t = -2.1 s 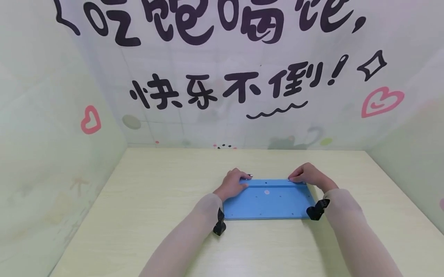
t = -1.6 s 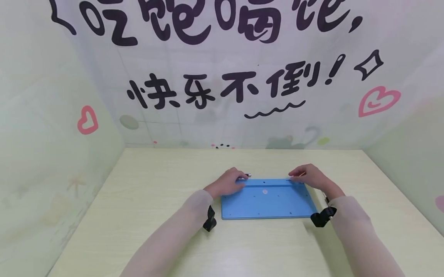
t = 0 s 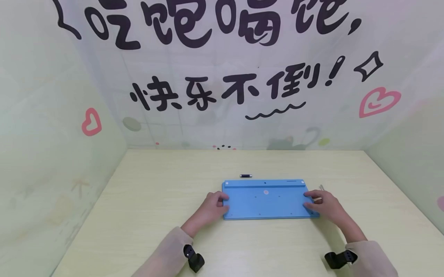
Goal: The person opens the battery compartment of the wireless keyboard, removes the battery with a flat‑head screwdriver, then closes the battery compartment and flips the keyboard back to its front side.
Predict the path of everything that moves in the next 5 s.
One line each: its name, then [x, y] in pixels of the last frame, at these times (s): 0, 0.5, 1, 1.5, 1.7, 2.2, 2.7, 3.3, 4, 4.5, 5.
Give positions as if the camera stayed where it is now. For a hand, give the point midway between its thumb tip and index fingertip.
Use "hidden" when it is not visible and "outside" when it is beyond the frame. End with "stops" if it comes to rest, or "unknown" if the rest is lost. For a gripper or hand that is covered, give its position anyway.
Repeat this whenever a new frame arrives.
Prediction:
blue wireless keyboard: [268, 199] [268, 198] [267, 198] [268, 197] [267, 196] [266, 192] [267, 191] [265, 189] [261, 173] [255, 167] [250, 163]
left hand: [230, 203] [230, 203] [229, 203] [228, 200] [227, 200] [226, 194] [229, 192] [228, 185] [228, 163] [226, 149] [222, 140]
right hand: [307, 201] [306, 201] [306, 200] [306, 199] [305, 199] [305, 195] [306, 194] [301, 192] [295, 183] [287, 182] [282, 182]

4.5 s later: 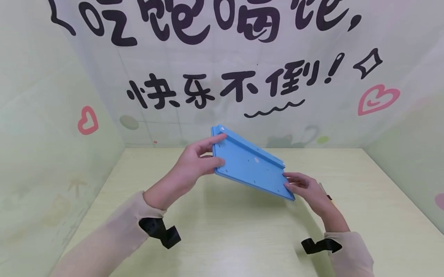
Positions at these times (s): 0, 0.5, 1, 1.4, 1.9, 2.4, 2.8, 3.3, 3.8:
blue wireless keyboard: [255, 165] [250, 161] [252, 161] [250, 159] [249, 159] [253, 153] [262, 154] [273, 153] [273, 153]
left hand: [226, 148] [221, 139] [226, 136] [229, 136] [241, 135] [258, 131] [276, 130] [300, 132] [303, 131]
right hand: [287, 181] [281, 180] [274, 179] [262, 183] [260, 184] [264, 182] [269, 180] [276, 176] [277, 175]

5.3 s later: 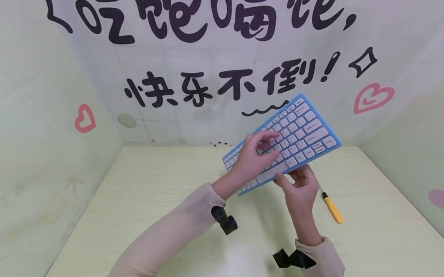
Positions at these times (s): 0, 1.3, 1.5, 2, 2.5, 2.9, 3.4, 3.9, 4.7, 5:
blue wireless keyboard: [277, 146] [291, 132] [293, 130] [292, 133] [292, 137] [283, 140] [271, 143] [263, 151] [256, 165] [256, 172]
left hand: [281, 143] [239, 155] [236, 155] [234, 152] [233, 154] [228, 158] [217, 161] [210, 163] [207, 171] [210, 176]
right hand: [285, 164] [298, 149] [301, 148] [302, 148] [304, 149] [297, 154] [300, 155] [313, 155] [307, 162] [304, 168]

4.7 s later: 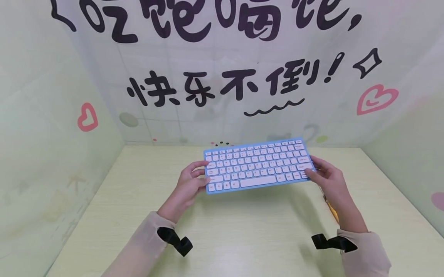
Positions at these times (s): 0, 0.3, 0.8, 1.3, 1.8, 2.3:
blue wireless keyboard: [259, 165] [258, 173] [262, 182] [266, 192] [266, 196] hidden
left hand: [209, 171] [212, 177] [218, 185] [222, 192] [224, 197] unknown
right hand: [310, 164] [306, 169] [306, 182] [308, 195] [310, 200] unknown

